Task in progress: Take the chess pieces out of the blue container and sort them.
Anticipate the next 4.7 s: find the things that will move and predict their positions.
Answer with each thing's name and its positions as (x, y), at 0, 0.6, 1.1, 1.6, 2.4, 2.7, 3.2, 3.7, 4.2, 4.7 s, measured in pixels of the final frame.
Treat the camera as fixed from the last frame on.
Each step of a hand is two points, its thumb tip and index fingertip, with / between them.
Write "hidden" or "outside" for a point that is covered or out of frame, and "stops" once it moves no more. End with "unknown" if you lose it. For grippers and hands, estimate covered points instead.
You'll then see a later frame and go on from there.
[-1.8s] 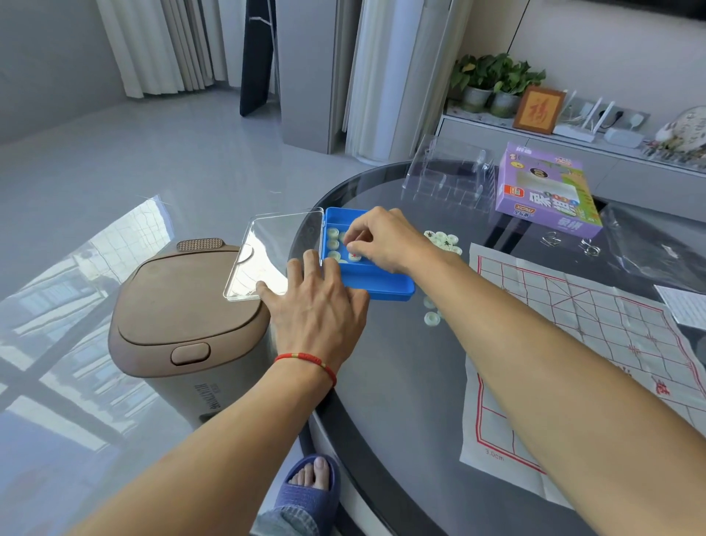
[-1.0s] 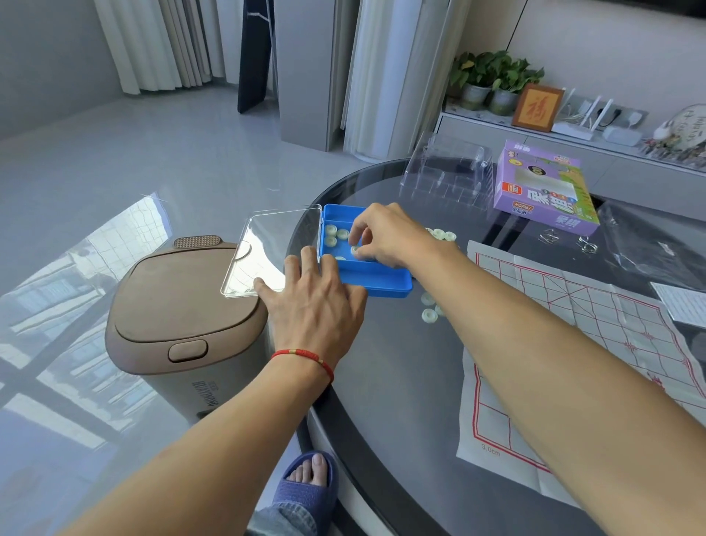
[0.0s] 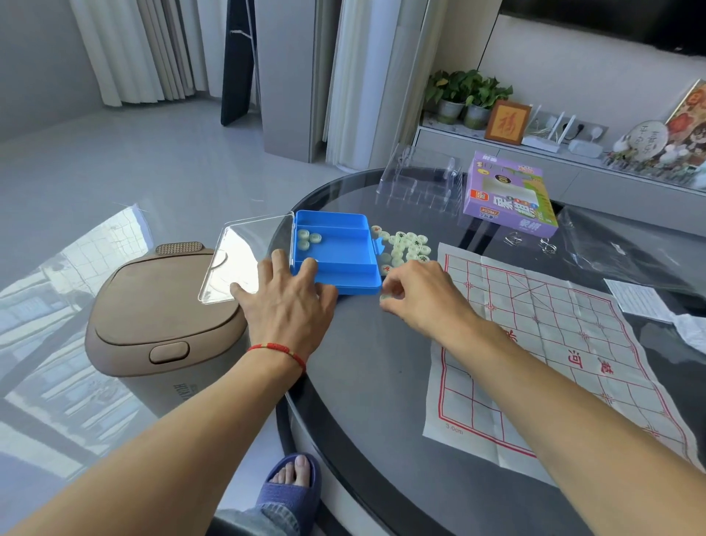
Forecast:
round chess piece, red character: (316, 238) (324, 262) hidden hidden (386, 211) (377, 229) stops
round pale chess piece: (303, 244) (303, 244) (303, 244) (303, 244) (303, 244) (303, 244) (303, 244) (303, 244) (302, 252) (321, 243)
right hand: (383, 300)/(385, 295) (323, 261)/(325, 256) (324, 249)/(322, 250) (328, 265)/(335, 253) (385, 214)/(388, 214) (381, 232)/(383, 233) (346, 220)/(343, 218) (309, 254)/(318, 249) (306, 256)/(308, 250) (325, 245)/(333, 246)

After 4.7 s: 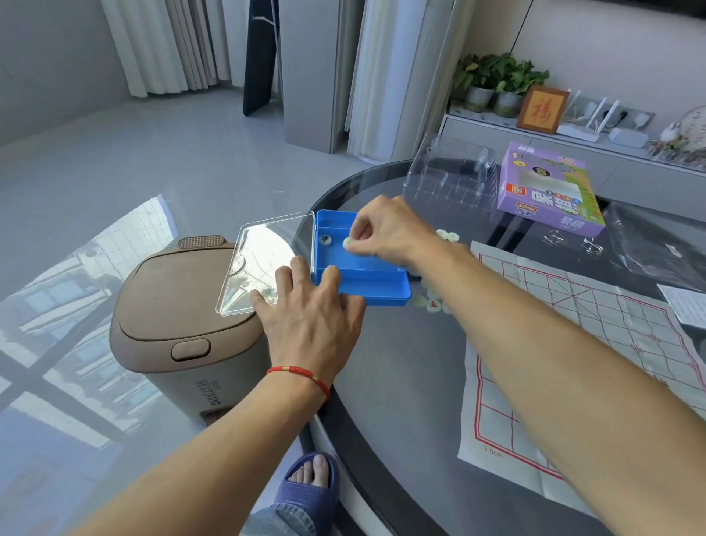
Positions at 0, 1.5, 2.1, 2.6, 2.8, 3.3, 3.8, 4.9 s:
blue container with clear lid: (360, 259) (360, 259) (360, 259) (341, 251) (332, 226) (368, 194) (353, 240) (344, 198)
round pale chess piece: (349, 243) (416, 215) stops
round pale chess piece: (325, 240) (342, 248) (425, 211) (443, 222) stops
left hand: (340, 296)/(325, 300) (338, 297)/(324, 300) (337, 293)/(322, 297) (317, 282)/(309, 282) (298, 265)/(294, 255) (259, 264)/(272, 251) (324, 221)/(317, 201) (320, 197)/(315, 193)
right hand: (350, 243)/(358, 244) (343, 245)/(343, 246) (432, 207)/(429, 220) (395, 250)/(399, 259) (391, 230)/(376, 249) (443, 221)/(414, 228) (407, 244)/(408, 208) (488, 240)/(475, 216)

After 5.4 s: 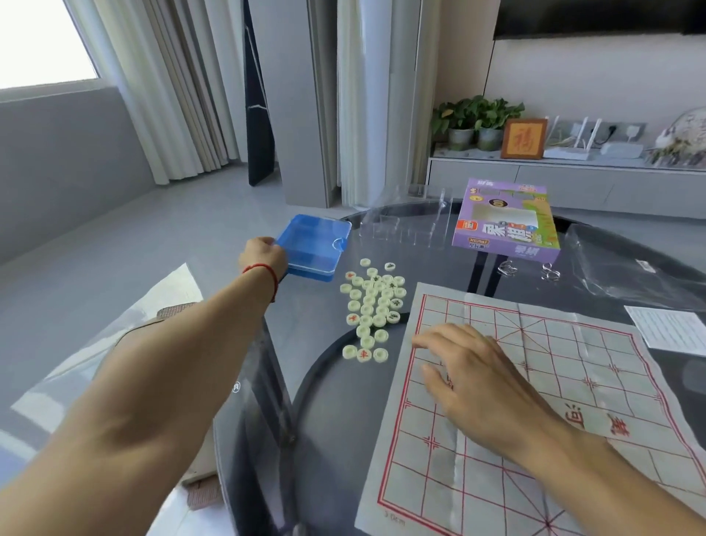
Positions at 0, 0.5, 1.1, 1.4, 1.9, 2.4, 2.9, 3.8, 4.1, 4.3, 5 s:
round chess piece, red character: (350, 351) (350, 351) (350, 351) (350, 351) (350, 351) (347, 349) (341, 372) hidden hidden hidden (301, 381)
round chess piece, red character: (381, 355) (381, 362) (330, 376) (315, 363) (294, 344) stops
round chess piece, red character: (364, 355) (364, 355) (364, 355) (364, 355) (335, 351) (307, 348) (280, 345) hidden hidden hidden hidden
round chess piece, red character: hidden hidden hidden hidden hidden hidden (358, 336) (362, 351) (357, 355) stops
left hand: (272, 255)/(284, 251) (274, 291)/(267, 268) (330, 383)/(329, 392) (285, 350)/(292, 355) (287, 326)/(292, 324) (269, 342)/(278, 339) (270, 329)/(278, 326) (286, 358)/(289, 350) (287, 351)/(284, 348) (289, 345)/(285, 346) (297, 375)/(301, 376)
right hand: (422, 353)/(403, 330) (374, 376)/(381, 372) (325, 377)/(330, 373) (358, 355)/(357, 344) (342, 361)/(347, 358) (350, 358)/(349, 356) (344, 362)/(341, 365) (357, 361)/(367, 357) (354, 364)/(363, 358) (351, 368)/(362, 369) (358, 355)/(354, 345)

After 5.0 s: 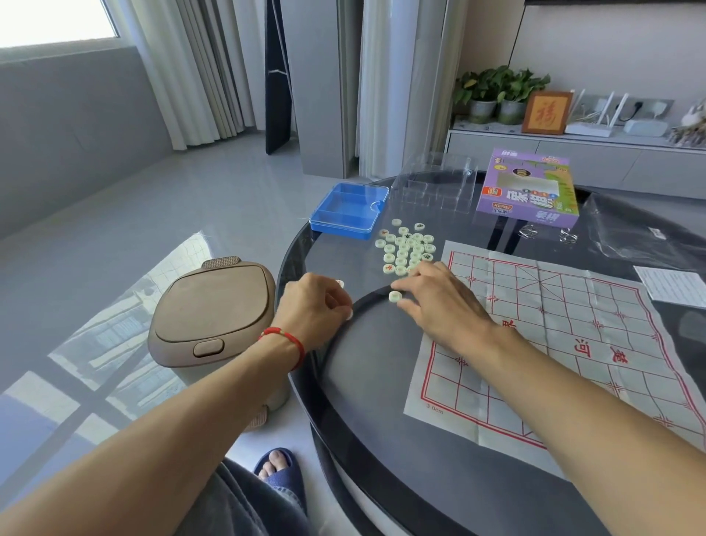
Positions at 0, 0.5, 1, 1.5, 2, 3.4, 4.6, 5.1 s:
round chess piece, red character: (349, 314) (332, 291) stops
round chess piece, red character: (395, 296) (392, 301) (373, 296) (321, 305) (321, 296) hidden (315, 287) (315, 287)
round chess piece, red character: hidden hidden hidden (415, 282) (405, 300) (336, 302) stops
round chess piece, black character: hidden hidden hidden hidden hidden (422, 274) (374, 351) (379, 376)
round chess piece, red character: hidden hidden hidden hidden hidden hidden (405, 282) (407, 301)
left hand: (345, 309)/(349, 309) (322, 288)/(317, 289) (369, 297)/(369, 294) (322, 297)/(321, 296) (321, 290)/(316, 289) (341, 299)/(326, 286) (369, 343)/(376, 344) (369, 335)/(376, 328)
right hand: (398, 294)/(393, 287) (395, 290)/(392, 297) (373, 291)/(373, 306) (420, 284)/(412, 285) (400, 302)/(403, 296) (431, 283)/(431, 281) (405, 285)/(402, 285) (403, 301)/(410, 301)

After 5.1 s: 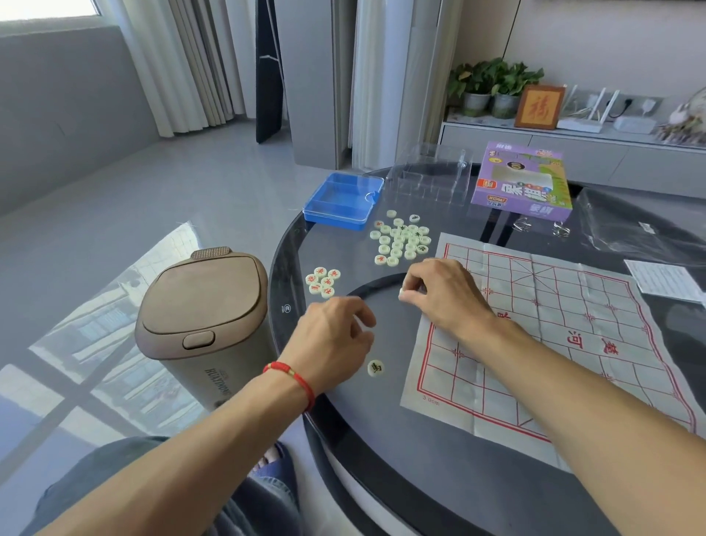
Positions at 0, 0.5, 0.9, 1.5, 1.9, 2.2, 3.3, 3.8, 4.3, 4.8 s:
round chess piece, red character: (403, 293) (377, 295) (351, 295) (317, 295) (315, 294) (313, 294) hidden hidden hidden hidden
round chess piece, black character: hidden hidden (394, 261) (391, 299) (362, 308) (350, 349) (362, 368) stops
round chess piece, red character: (379, 260) (379, 260) (379, 260) (379, 260) (379, 260) (381, 260) (328, 293) (338, 286) stops
round chess piece, black character: hidden hidden hidden hidden hidden hidden (405, 254) (393, 250) (382, 298) (376, 324)
left hand: (365, 326)/(372, 320) (364, 306)/(364, 307) (320, 308)/(318, 305) (322, 277)/(316, 281) (364, 309)/(359, 315) (340, 332)/(349, 337) (318, 303)/(324, 298) (319, 282)/(322, 271) (339, 286)/(358, 280) (359, 319)/(367, 323)
right hand: (399, 293)/(406, 292) (377, 291)/(378, 290) (394, 278)/(395, 255) (394, 289)/(397, 285) (362, 305)/(366, 300) (387, 275)/(382, 255) (346, 305)/(347, 294) (397, 248)/(399, 248) (386, 292)/(389, 296) (411, 267)/(410, 267)

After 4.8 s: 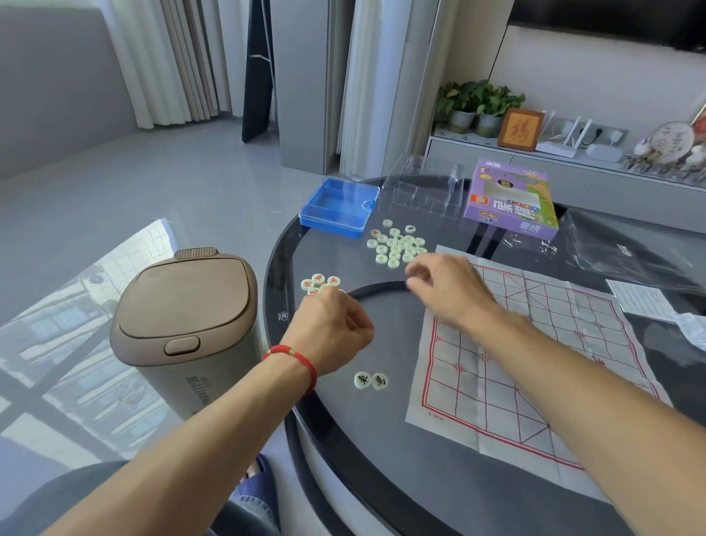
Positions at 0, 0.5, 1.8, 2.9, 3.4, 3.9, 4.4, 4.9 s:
round chess piece, black character: (378, 336) (371, 365) stops
round chess piece, red character: hidden (410, 294) (301, 294) hidden hidden hidden hidden hidden
round chess piece, black character: hidden hidden (388, 290) (358, 365) stops
round chess piece, black character: hidden hidden hidden (365, 321) (356, 348) (346, 375) stops
round pale chess piece: (381, 259) (381, 259) (381, 259) (381, 259) (380, 258) (384, 315) (370, 327) (332, 323)
left hand: (361, 330)/(368, 334) (375, 350)/(375, 348) (292, 282)/(299, 286) (368, 324)/(366, 327) (324, 342)/(331, 347) (345, 364)/(342, 364) (376, 327)/(366, 328) (328, 314)/(329, 316)
right hand: (411, 278)/(409, 278) (409, 291)/(414, 291) (387, 286)/(395, 286) (372, 322)/(368, 320) (383, 274)/(383, 254) (381, 317)/(385, 309) (375, 324)/(371, 319) (415, 274)/(413, 265)

